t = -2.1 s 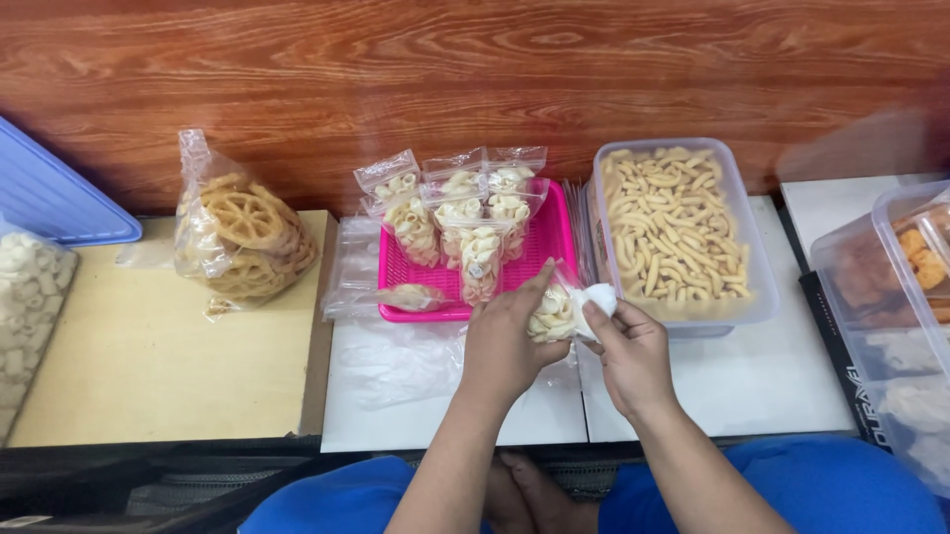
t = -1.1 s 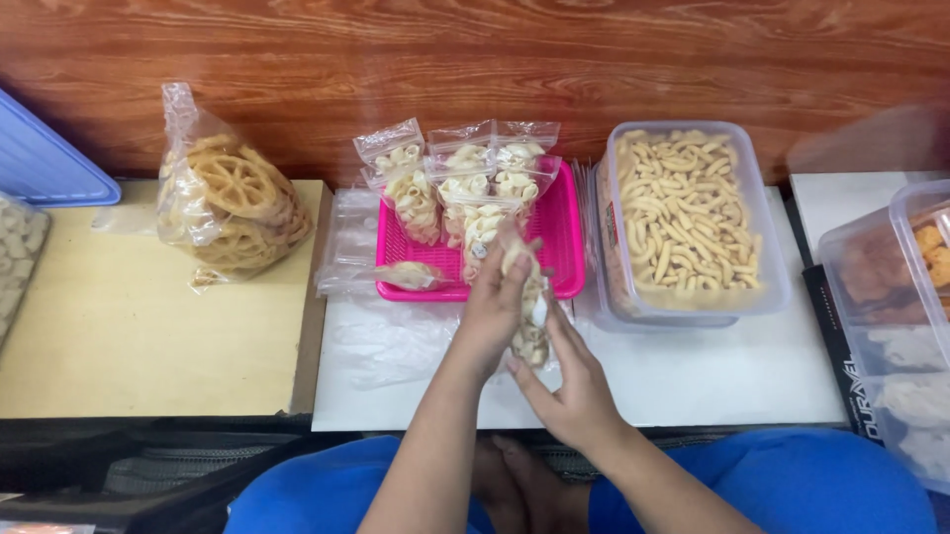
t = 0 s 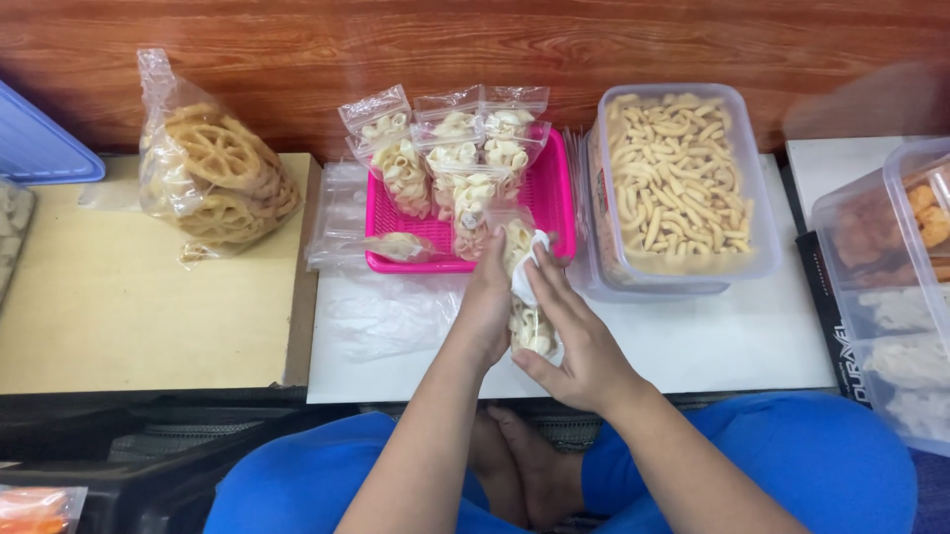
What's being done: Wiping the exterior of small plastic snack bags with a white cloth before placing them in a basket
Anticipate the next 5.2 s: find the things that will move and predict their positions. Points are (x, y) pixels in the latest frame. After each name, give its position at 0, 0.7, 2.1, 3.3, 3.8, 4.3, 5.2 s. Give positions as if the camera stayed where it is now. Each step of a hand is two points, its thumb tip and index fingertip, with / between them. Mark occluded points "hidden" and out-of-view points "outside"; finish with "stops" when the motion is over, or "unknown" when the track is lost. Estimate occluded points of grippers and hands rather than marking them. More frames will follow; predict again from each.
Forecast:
white cloth: (527, 274) (597, 261) (428, 179) (520, 192) (576, 234) (586, 256) (538, 253)
small zip bag of tube snacks: (527, 289) (554, 266) (397, 191) (403, 205) stops
small zip bag of tube snacks: (473, 212) (473, 212) hidden (483, 196) (525, 231) (525, 280) (512, 294)
left hand: (496, 227)/(518, 231) (577, 300)/(563, 216) (423, 237)/(402, 214) (422, 261)/(402, 223) (523, 282)/(487, 178) (559, 301)/(542, 250) (513, 353)/(527, 263)
right hand: (510, 352)/(525, 262) (573, 251)/(578, 241) (410, 191)/(417, 173) (497, 176)/(506, 175) (556, 219)/(559, 211) (591, 251)/(596, 220) (506, 296)/(541, 248)

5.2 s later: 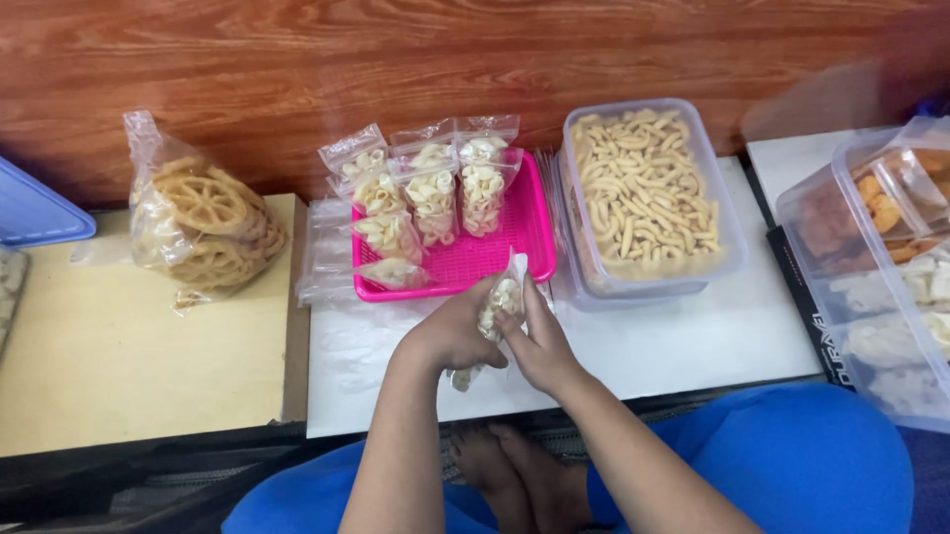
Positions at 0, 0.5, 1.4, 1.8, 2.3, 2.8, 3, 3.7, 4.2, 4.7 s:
white cloth: (518, 270) (512, 270) (501, 291) (571, 322) (557, 340) (544, 357) (555, 316) (524, 325) (565, 325) (546, 314)
small zip bag of tube snacks: (497, 311) (487, 319) (492, 306) (518, 293) (483, 293) (503, 294) (494, 287) (498, 283) (526, 328) (506, 320)
left hand: (503, 368)/(509, 281) (513, 345)/(506, 261) (476, 253)/(486, 245) (511, 241)/(498, 236) (531, 255)/(478, 255) (508, 254)/(513, 252) (476, 251)/(465, 249) (476, 240)/(490, 225) (481, 343)/(474, 339) (459, 339)/(454, 332)
right hand: (491, 314)/(521, 265) (510, 313)/(516, 264) (483, 368)/(488, 291) (543, 331)/(559, 308) (524, 322)/(532, 293) (529, 331)/(525, 319) (537, 312)/(539, 301) (506, 353)/(520, 297) (579, 355)/(546, 317) (537, 344)/(528, 310)

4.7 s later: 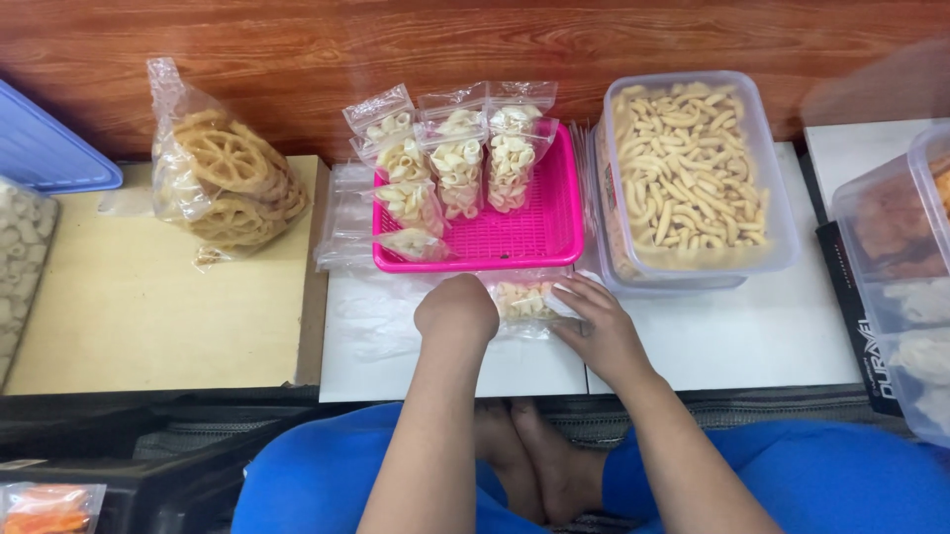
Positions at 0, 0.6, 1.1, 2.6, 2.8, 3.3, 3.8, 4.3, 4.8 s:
white cloth: (568, 297) (569, 292) (581, 277) (606, 292) (612, 291) (613, 307) (563, 294) (590, 279) (570, 258)
small zip bag of tube snacks: (528, 301) (511, 300) (551, 298) stops
small zip bag of tube snacks: (413, 245) (413, 243) (491, 239) (544, 312) (543, 311) (536, 308) (549, 314) (552, 327) (542, 337)
left hand: (475, 316)/(471, 308) (408, 251)/(400, 234) (474, 226)/(475, 222) (563, 253)/(554, 293) (557, 249)/(550, 287) (544, 242)/(550, 276) (553, 224)/(563, 245) (568, 247)/(577, 249) (581, 243)/(596, 285)
right hand: (556, 327)/(550, 291) (566, 308)/(550, 296) (580, 289)/(578, 274) (580, 278)/(581, 280) (585, 278)/(587, 280) (599, 311)/(601, 287) (562, 317)/(549, 276) (584, 295)/(590, 273) (565, 307)/(560, 261)

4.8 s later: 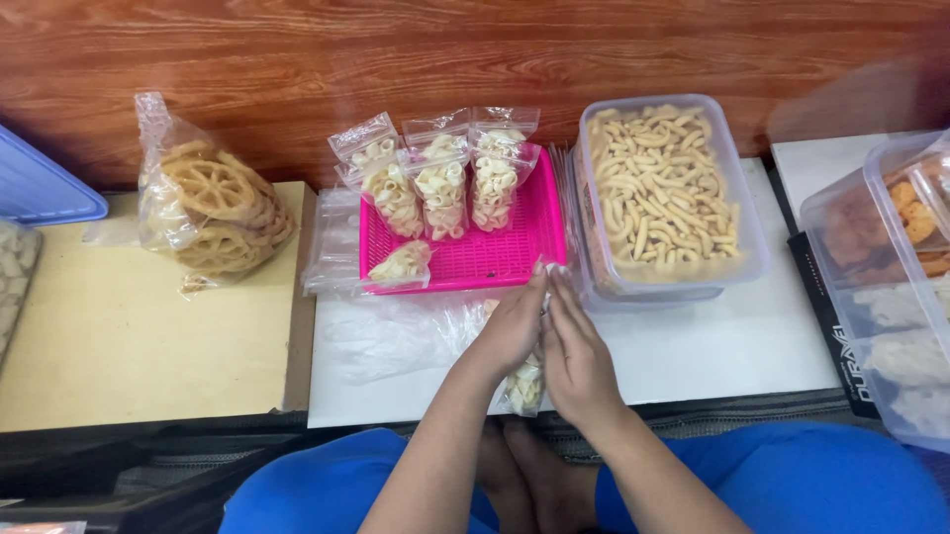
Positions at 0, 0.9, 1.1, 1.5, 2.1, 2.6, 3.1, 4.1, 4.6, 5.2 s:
white cloth: (552, 276) (546, 274) (517, 298) (544, 288) (547, 295) (574, 293) (604, 291) (559, 310) (516, 311) (505, 309)
small zip bag of tube snacks: (528, 353) (534, 346) (502, 291) (533, 302) (525, 304) (545, 319) (555, 330) (538, 315) (508, 296) (488, 283)
left hand: (560, 261)/(579, 300) (540, 262)/(562, 272) (464, 241)/(500, 233) (520, 253)/(548, 240) (485, 237)/(507, 258) (523, 237)/(535, 279) (530, 245)/(565, 296) (566, 274)/(555, 267) (481, 236)/(519, 265) (446, 229)/(498, 233)
right hand: (550, 323)/(544, 279) (540, 320)/(539, 273) (515, 343)/(514, 296) (541, 322)/(544, 282) (546, 322)/(545, 282) (573, 305)/(563, 276) (592, 288)/(584, 301) (556, 326)/(548, 291) (518, 357)/(509, 308) (485, 368)/(497, 302)

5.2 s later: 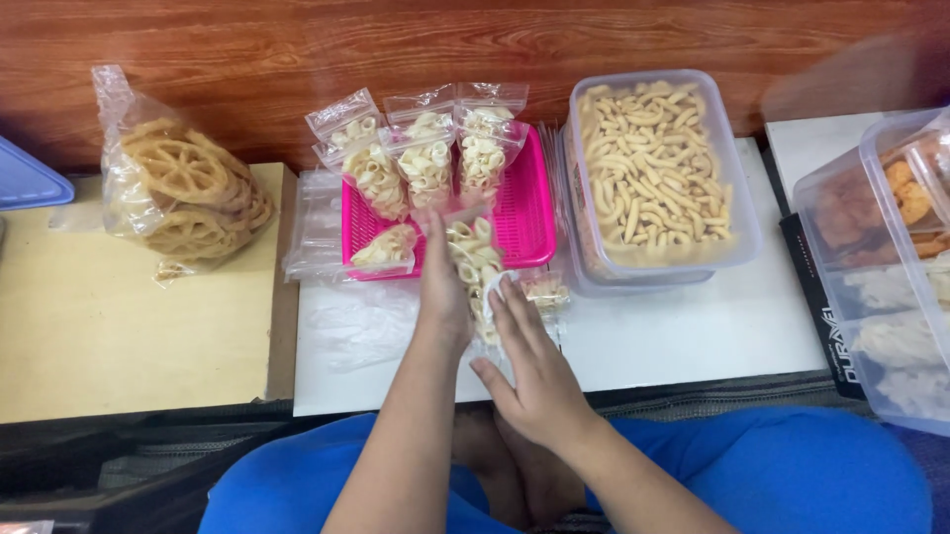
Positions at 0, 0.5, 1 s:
white cloth: (496, 297) (528, 293) (542, 319)
small zip bag of tube snacks: (478, 270) (495, 278) (487, 275)
right hand: (474, 357)/(488, 289) (499, 366)/(523, 289) (519, 341)/(527, 314)

